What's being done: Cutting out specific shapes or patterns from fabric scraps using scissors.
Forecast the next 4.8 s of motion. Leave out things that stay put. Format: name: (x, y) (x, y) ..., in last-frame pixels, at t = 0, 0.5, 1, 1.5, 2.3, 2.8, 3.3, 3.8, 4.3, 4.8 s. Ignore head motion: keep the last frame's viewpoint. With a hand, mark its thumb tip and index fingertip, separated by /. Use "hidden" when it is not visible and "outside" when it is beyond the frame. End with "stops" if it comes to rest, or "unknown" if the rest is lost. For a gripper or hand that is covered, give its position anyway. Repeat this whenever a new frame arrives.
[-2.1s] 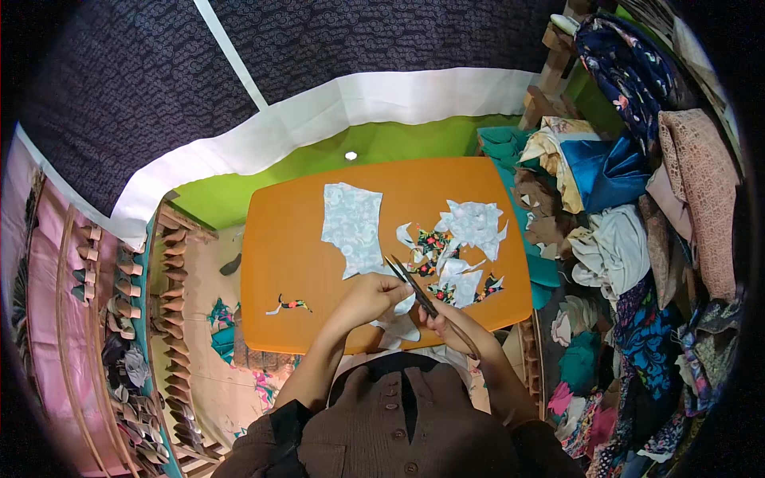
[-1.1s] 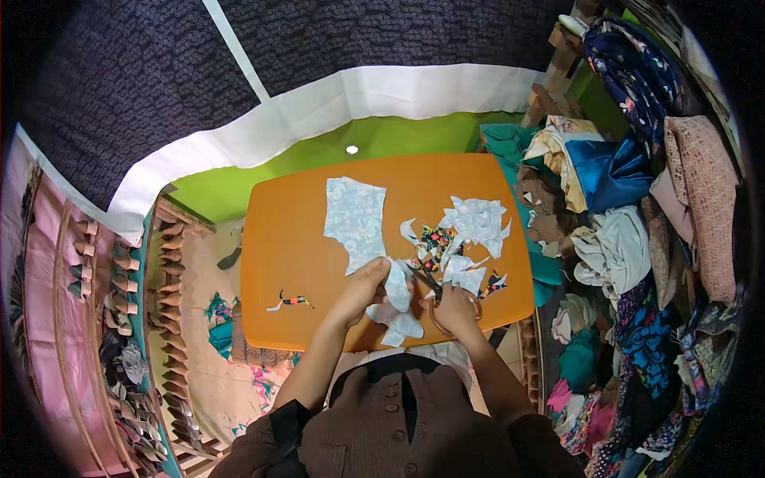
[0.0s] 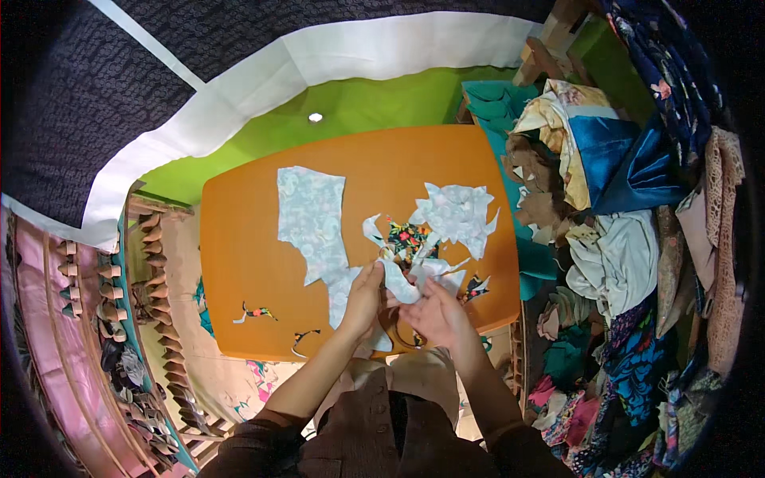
large metal scissors: (406, 320) (410, 304) (410, 304) (410, 304) (410, 304) (410, 304) (410, 304) (410, 304) (405, 294) (420, 298)
small curved pale fabric cutout: (399, 284) (451, 229) (451, 220) hidden hidden hidden hidden hidden hidden hidden
large floral fabric with pale backing: (317, 233) (317, 233) (317, 233) (317, 233) (319, 254) (327, 258) (333, 259) (330, 251) (331, 243) (327, 248)
left hand: (374, 261)/(390, 264) (419, 211)/(430, 213) (421, 266)/(415, 254) (345, 314)/(334, 304) (300, 280)/(306, 271) (297, 312)/(328, 307) (341, 310)/(351, 311) (323, 286)/(332, 301) (337, 278)/(347, 274) (321, 286)/(333, 283)
right hand: (430, 279)/(412, 280) (483, 210)/(484, 199) (467, 240)/(468, 231) (385, 322)/(385, 312) (345, 320)/(339, 305) (356, 329)/(351, 299) (384, 333)/(373, 308) (414, 288)/(416, 269) (413, 310)/(417, 292) (425, 310)/(425, 296)

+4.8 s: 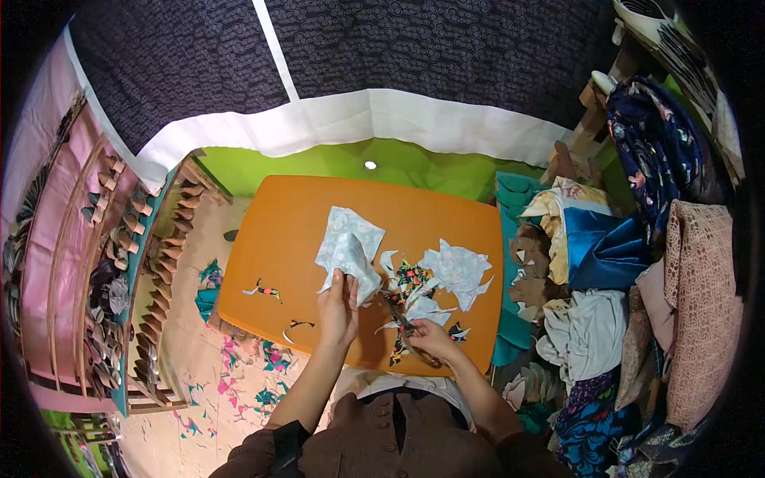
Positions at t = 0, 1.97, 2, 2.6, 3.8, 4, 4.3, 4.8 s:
large metal scissors: (405, 325) (452, 326) (451, 328) (444, 310) (440, 315) (442, 317) (442, 321) (448, 323)
large floral fabric with pale backing: (349, 252) (381, 252) (381, 251) (390, 269) (389, 267) (392, 269) (389, 270) (397, 277)
left hand: (335, 273)/(344, 275) (406, 261)/(388, 244) (408, 260)/(389, 243) (415, 285)/(402, 269) (422, 283)/(404, 267) (424, 291)/(404, 266) (419, 301)/(400, 266) (424, 316)/(405, 267)
right hand: (406, 336)/(410, 327) (480, 330)/(440, 326) (474, 332)/(435, 331) (468, 320)/(428, 320) (445, 346)/(432, 330) (441, 344)/(434, 323) (440, 351)/(437, 332) (450, 336)/(443, 342)

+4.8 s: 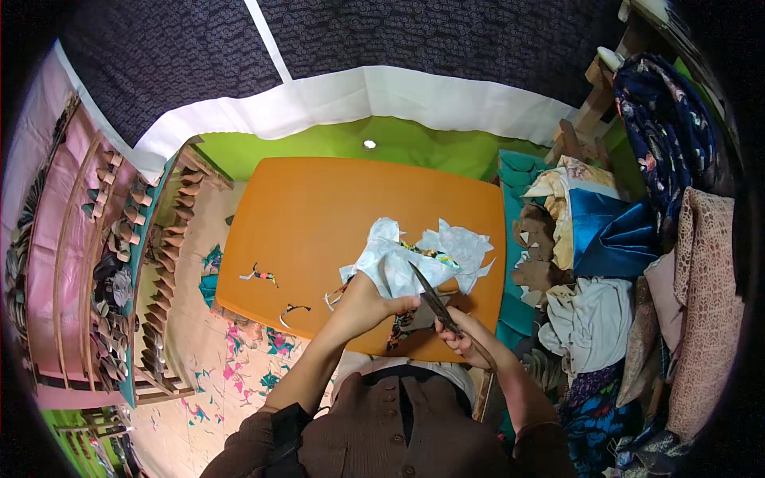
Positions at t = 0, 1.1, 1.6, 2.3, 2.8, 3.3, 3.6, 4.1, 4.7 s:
large metal scissors: (441, 312) (436, 316) (438, 317) (435, 321) (440, 324) (436, 322) (422, 316) (393, 314) (376, 314)
large floral fabric with pale backing: (390, 262) (386, 267) (388, 268) (397, 276) (396, 275) (378, 270) (378, 263) (356, 263) (338, 252)
left hand: (416, 304)/(396, 252) (411, 311)/(392, 257) (406, 292)/(390, 271) (419, 312)/(406, 276) (415, 308)/(402, 278) (403, 302)/(393, 287) (399, 299)/(389, 281) (372, 300)/(368, 279) (355, 297)/(351, 276)
right hand: (444, 325)/(436, 331) (445, 314)/(438, 326) (442, 339)/(435, 332) (459, 323)/(424, 331) (451, 316)/(431, 331) (440, 339)/(434, 335) (426, 324)/(418, 327) (396, 317)/(389, 323) (380, 315)/(373, 328)

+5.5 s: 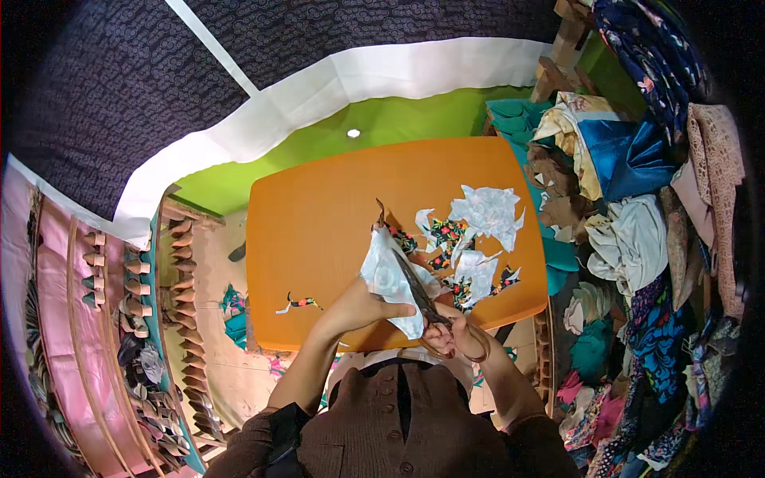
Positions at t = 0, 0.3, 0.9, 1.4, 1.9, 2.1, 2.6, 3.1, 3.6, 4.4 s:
large metal scissors: (429, 311) (422, 310) (420, 310) (441, 285) (428, 302) (443, 310) (445, 315) (440, 312) (436, 309) (421, 307)
large floral fabric with pale backing: (391, 271) (382, 275) (361, 250) (343, 247) (349, 266) (350, 263) (361, 267) (375, 268) (374, 254) (371, 254)
left hand: (414, 311)/(406, 275) (404, 316)/(394, 276) (367, 274)/(378, 269) (362, 270)/(355, 262) (371, 280)/(344, 240) (374, 287)/(334, 233) (385, 298)/(339, 231) (398, 308)/(357, 235) (353, 271)/(329, 245) (380, 291)/(383, 288)
right hand: (463, 319)/(427, 330) (460, 319)/(421, 329) (454, 308)/(417, 326) (456, 290)/(434, 300) (456, 311)/(432, 319) (480, 326)/(446, 331) (477, 339)/(453, 331) (443, 306)/(449, 325) (438, 306)/(445, 323) (423, 306)/(419, 326)

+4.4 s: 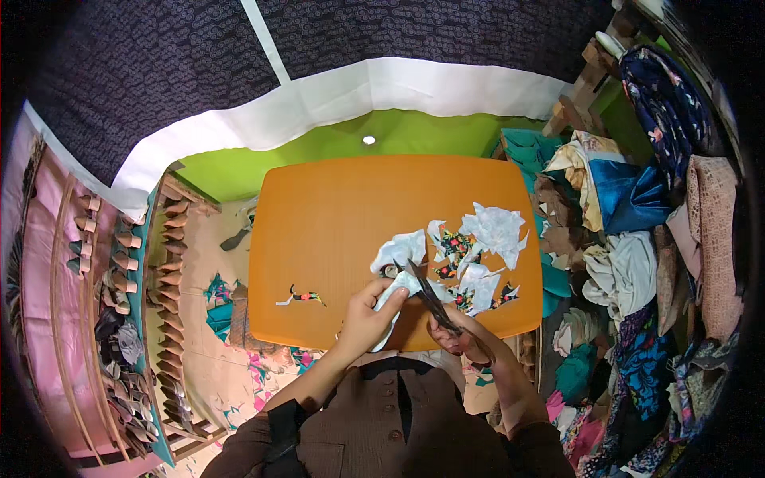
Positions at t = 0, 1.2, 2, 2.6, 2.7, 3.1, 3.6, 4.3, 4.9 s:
large metal scissors: (438, 311) (433, 299) (466, 244) (466, 242) (456, 244) (451, 254) (448, 263) (499, 254) (502, 298)
large floral fabric with pale backing: (403, 255) (394, 280) stops
rounded pale fabric cutout: (394, 299) (374, 300) (425, 295) (436, 287) (434, 291) (415, 278) (433, 296) (436, 267) (468, 247)
left hand: (402, 291)/(403, 290) (389, 292)/(389, 296) (420, 320)/(425, 313) (420, 306)/(424, 303) (427, 307)/(429, 306) (415, 290)/(411, 285) (430, 310)/(428, 305) (445, 284)/(440, 256) (480, 257)/(416, 229)
right hand: (440, 310)/(434, 329) (462, 302)/(427, 318) (440, 266)/(449, 250) (444, 264)/(450, 246) (438, 268)/(442, 250) (430, 287)/(432, 262) (458, 297)/(442, 279) (492, 264)/(487, 262) (527, 314)/(482, 308)

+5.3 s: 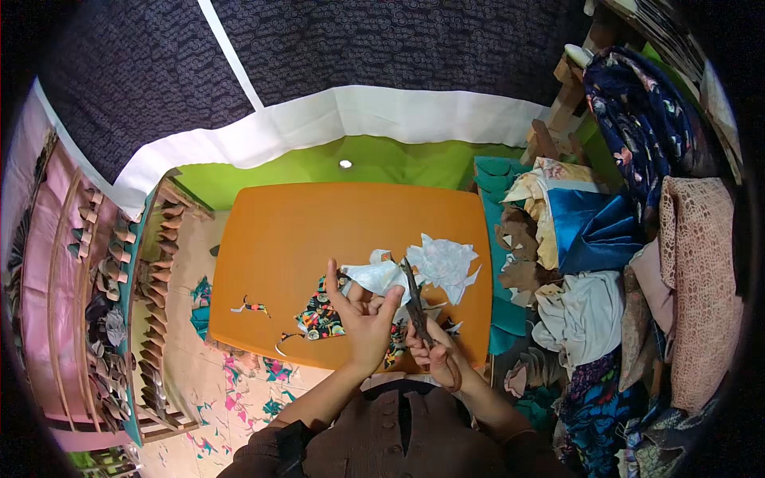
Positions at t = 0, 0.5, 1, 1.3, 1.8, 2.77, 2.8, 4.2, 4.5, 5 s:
large metal scissors: (420, 323) (436, 324) (439, 322) (446, 323) (454, 316) (465, 282) (465, 282) (445, 326) (449, 324) (454, 318)
rounded pale fabric cutout: (375, 278) (388, 279) (396, 279) (399, 273) (409, 276) (418, 294) (416, 296) (420, 294) (420, 288) (422, 288)
left hand: (396, 292)/(330, 263) (410, 292)/(339, 261) (422, 298)/(353, 257) (429, 297)/(359, 250) (435, 308)/(367, 249) (428, 310)/(424, 305) (426, 309)/(423, 304) (426, 298)/(414, 286) stops
right hand: (438, 338)/(405, 332) (455, 349)/(426, 339) (447, 339)/(431, 339) (467, 337)/(437, 344) (479, 334)/(445, 336) (437, 303)/(446, 289) (439, 303)/(445, 289) (476, 339)/(429, 332) (487, 318)/(431, 327) (493, 304)/(433, 325)

